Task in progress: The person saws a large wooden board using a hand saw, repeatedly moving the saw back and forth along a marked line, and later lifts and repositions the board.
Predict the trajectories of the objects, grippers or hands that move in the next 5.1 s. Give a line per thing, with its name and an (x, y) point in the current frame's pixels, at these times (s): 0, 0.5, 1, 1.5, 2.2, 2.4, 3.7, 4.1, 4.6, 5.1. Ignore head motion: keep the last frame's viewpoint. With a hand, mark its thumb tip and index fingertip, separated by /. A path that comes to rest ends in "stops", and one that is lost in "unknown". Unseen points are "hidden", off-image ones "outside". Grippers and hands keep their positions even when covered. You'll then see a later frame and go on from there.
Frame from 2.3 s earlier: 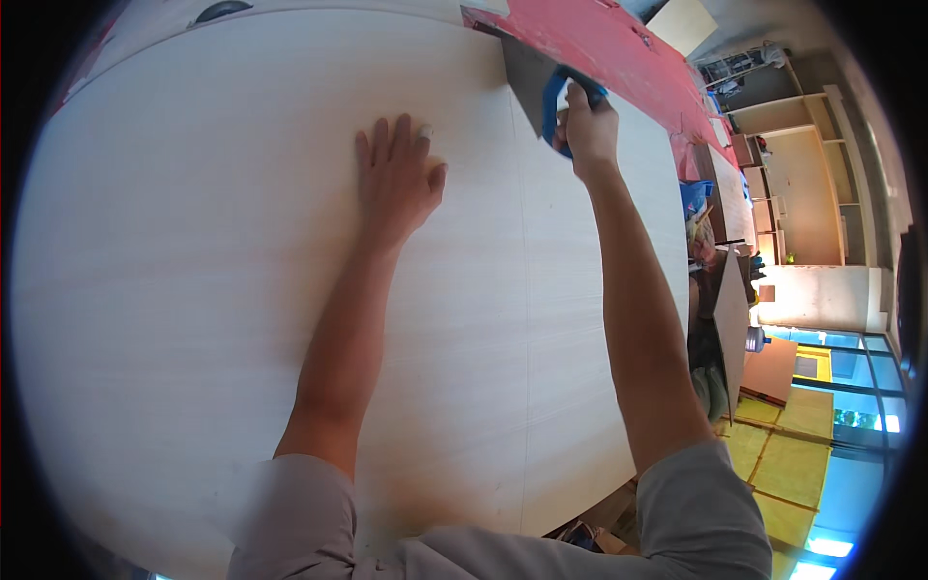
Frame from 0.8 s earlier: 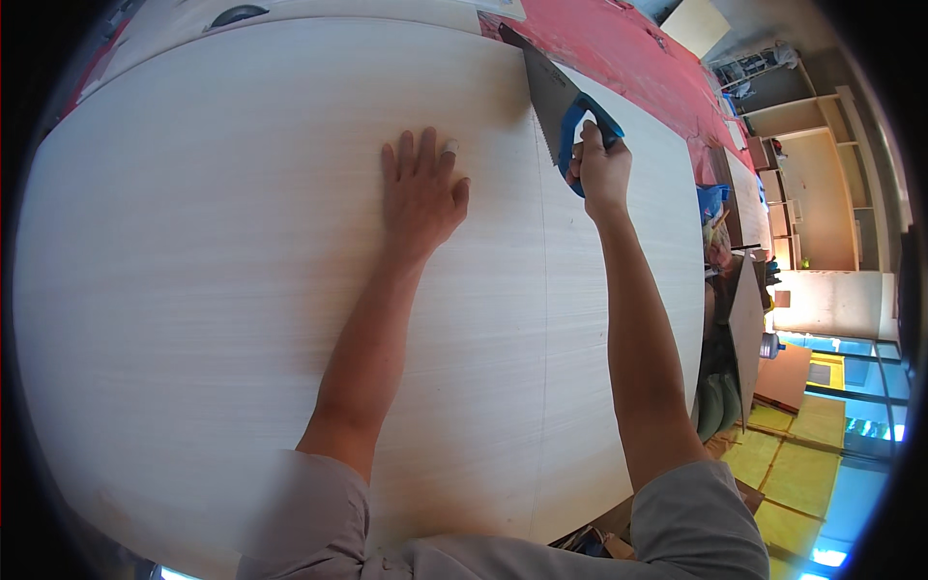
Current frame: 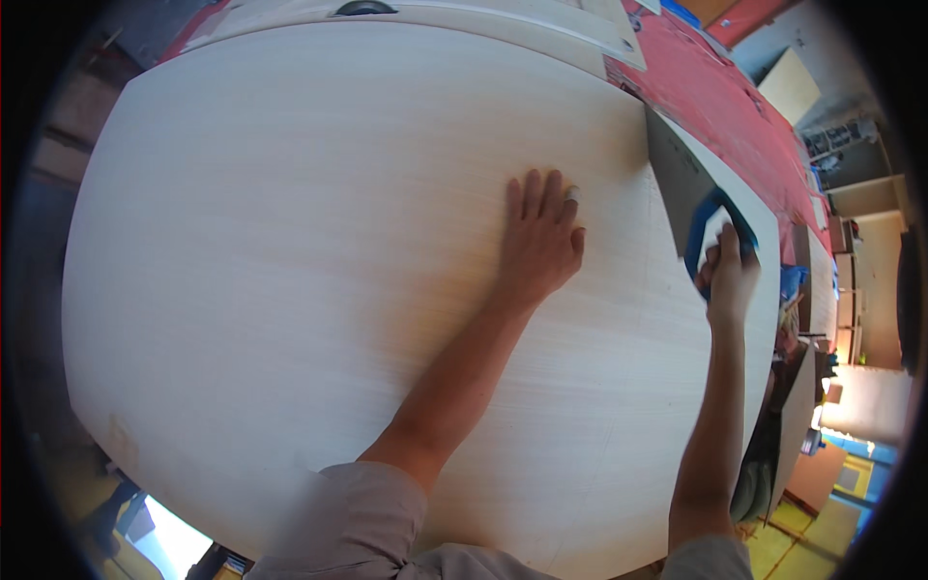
hand saw with blue handle: (687, 196) (715, 156) (716, 167) (722, 170) (791, 210) stops
large pale plywood board: (428, 283) (428, 283) (428, 283) (428, 283) (428, 283) (388, 293) (351, 376) (300, 186) outside hidden
left hand: (581, 230)/(572, 195) (575, 224)/(564, 187) (508, 198)/(481, 153) (502, 186)/(460, 139) (325, 467)/(292, 461) (278, 522)/(255, 522) outside unknown
right hand: (733, 226)/(724, 242) (696, 159)/(688, 174) (687, 153)/(680, 172) (681, 150)/(681, 161) (627, 527)/(615, 517) (627, 515)/(612, 502) (730, 569)/(724, 557) unknown

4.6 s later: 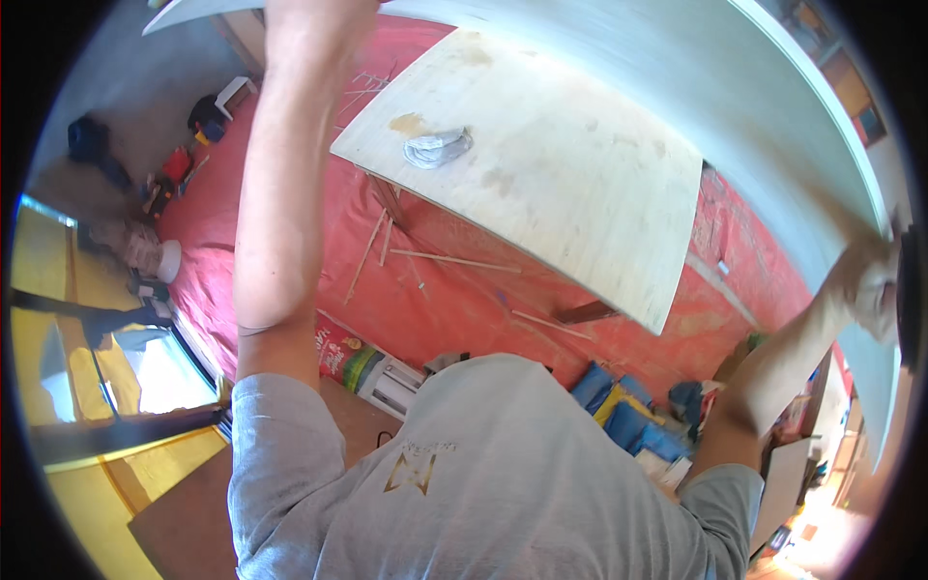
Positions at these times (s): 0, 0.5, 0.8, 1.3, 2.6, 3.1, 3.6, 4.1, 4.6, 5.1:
large pale plywood board: (725, 94) (651, 2) outside (509, 49) (663, 180) (655, 209) (572, 221) (574, 225) (577, 223) (576, 236)
crumpled white-gray cloth: (436, 148) (436, 148) (438, 151) (438, 149) (611, 77) stops
left hand: outside (460, 104)/(449, 82) (439, 164)/(438, 147) (434, 159)/(429, 145) (294, 79)/(366, 47) (318, 138)/(351, 121) (365, 276)/(390, 266) (384, 292)/(405, 286) (381, 287)/(401, 286) (373, 298)/(393, 297)

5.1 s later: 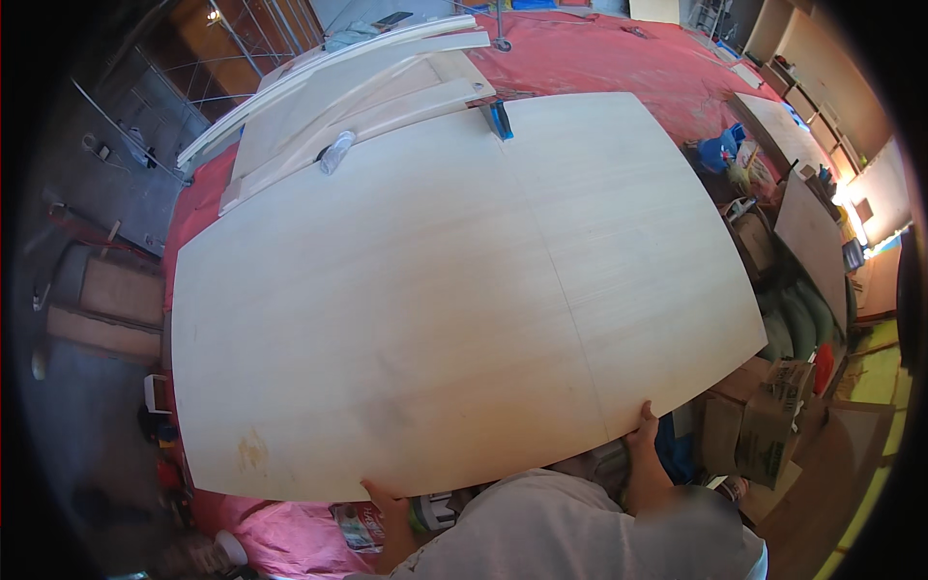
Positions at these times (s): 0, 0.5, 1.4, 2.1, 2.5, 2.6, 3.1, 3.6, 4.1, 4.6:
large pale plywood board: (450, 290) (450, 286) (456, 242) stops
left hand: (363, 481)/(376, 465) (356, 481)/(355, 490) (449, 241)/(422, 228) (448, 242)/(421, 230) (450, 240)/(423, 228) stops
right hand: (648, 400)/(639, 397) (651, 395)/(642, 399) (493, 115)/(515, 109) (521, 131)/(528, 126) (504, 117)/(510, 112) (517, 129)/(522, 121) stops

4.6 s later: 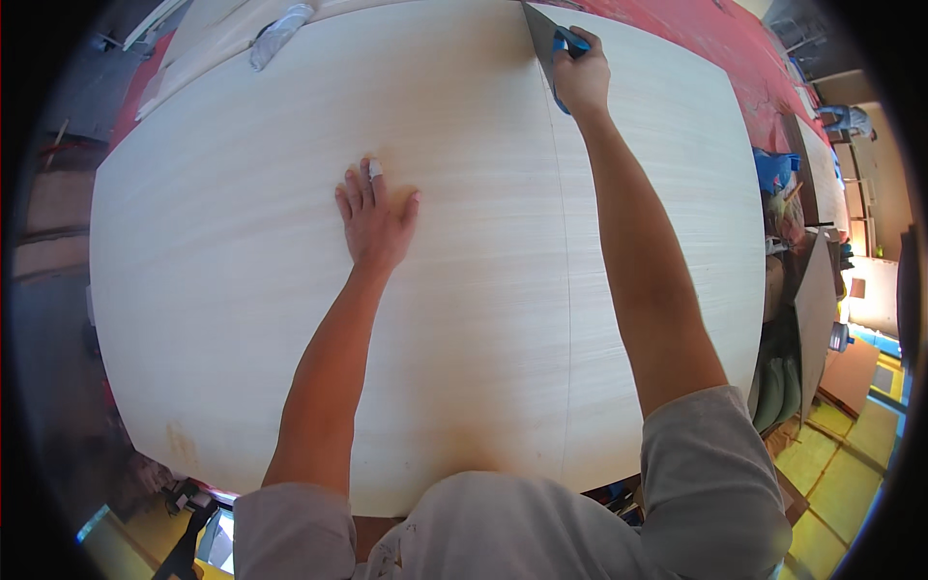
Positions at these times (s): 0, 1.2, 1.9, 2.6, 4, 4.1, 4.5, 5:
hand saw with blue handle: (548, 43) (552, 49) (545, 89) (573, 129) (543, 40) (537, 48) (550, 44) (552, 39)
left hand: (414, 195)/(371, 164) (410, 195)/(369, 166) (393, 199)/(352, 172) (397, 199)/(353, 171) (413, 190)/(372, 161) (403, 192)/(362, 165) (416, 193)/(374, 162) (388, 192)/(346, 164)
right hand: (564, 56)/(576, 38) (565, 66)/(578, 48) (574, 114)/(584, 86) (598, 170)/(607, 137) (550, 56)/(564, 41) (551, 56)/(564, 39) (569, 54)/(575, 36) (567, 242)/(592, 222)

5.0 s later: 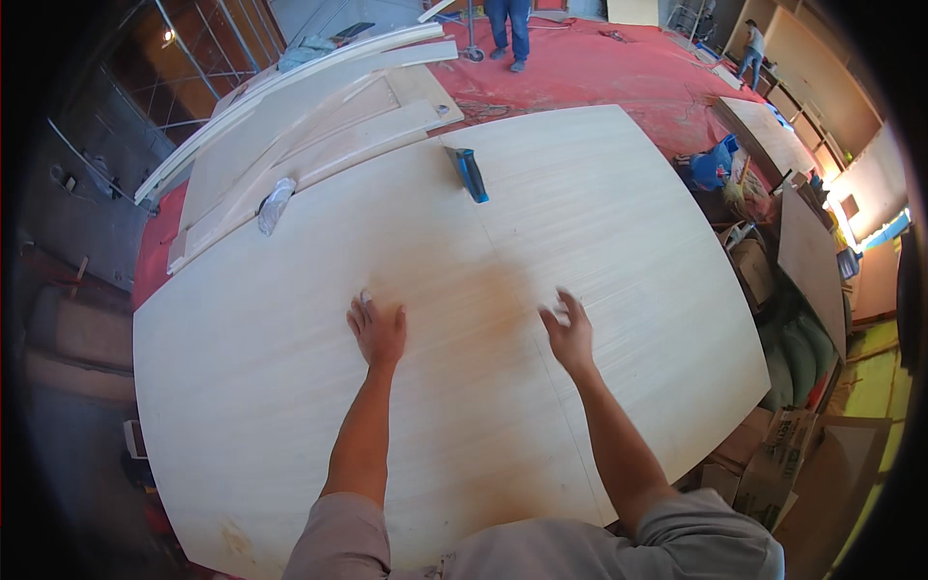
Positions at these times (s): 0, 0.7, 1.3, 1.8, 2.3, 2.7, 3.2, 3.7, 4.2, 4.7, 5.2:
large pale plywood board: (442, 333) (443, 343) (451, 334) (457, 327) (417, 346) (420, 334) (429, 322) (425, 326) (413, 325) (423, 324) (435, 326)
left hand: (401, 309)/(366, 292) (355, 531)/(348, 533) (360, 551)/(368, 541) (372, 543)/(385, 530) (366, 546)/(380, 539) (370, 545)/(382, 538) (365, 535)/(377, 530) (363, 532)/(375, 528) (361, 524)/(371, 521) (349, 537)/(339, 549) (411, 353)/(382, 336)
right hand: (543, 312)/(560, 290) (676, 442)/(661, 446) (686, 423)/(674, 432) (697, 419)/(679, 428) (691, 418)/(673, 426) (692, 416)/(675, 422) (690, 415)/(675, 420) (684, 415)/(669, 421) (683, 409)/(668, 418) (668, 447)/(662, 454) (641, 330)/(635, 327)

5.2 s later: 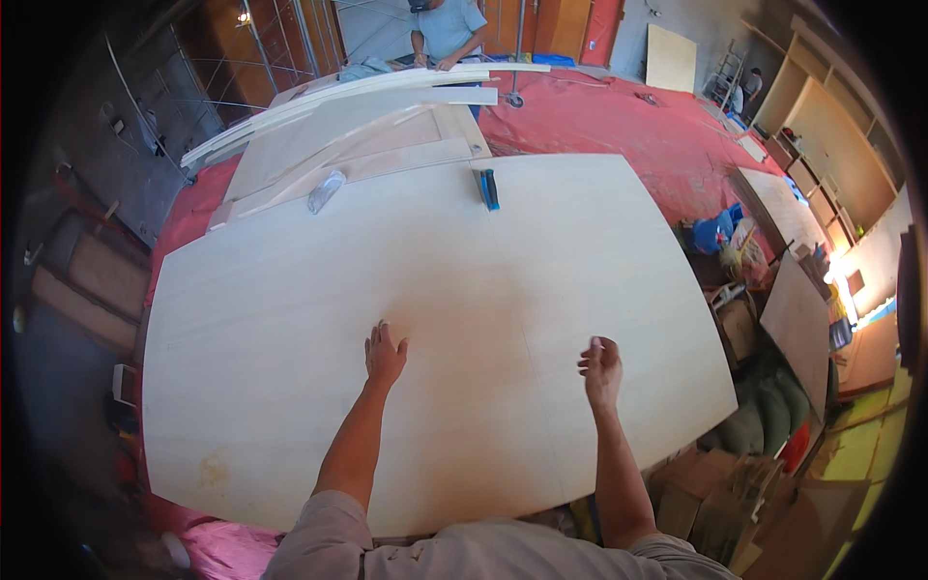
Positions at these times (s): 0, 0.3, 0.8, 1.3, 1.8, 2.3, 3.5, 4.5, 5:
hand saw with blue handle: (487, 188) (487, 188) (483, 182) (494, 200) (493, 200) (481, 194) (484, 184) (499, 191) (512, 210)
left hand: (404, 343)/(383, 324) (409, 321)/(385, 306) (417, 315)/(391, 300) (412, 323)/(387, 308) (414, 318)/(389, 303) (411, 315)/(385, 301) (412, 319)/(386, 302) (506, 193)/(508, 181) (520, 230)/(526, 210)
right hand: (596, 340)/(594, 341) (497, 191)/(515, 185) (485, 168)/(495, 177) (517, 178)/(524, 191) (516, 188)/(520, 200) (490, 184)/(496, 196) (488, 168)/(485, 181) (494, 205)/(499, 195) (500, 242)/(503, 236)

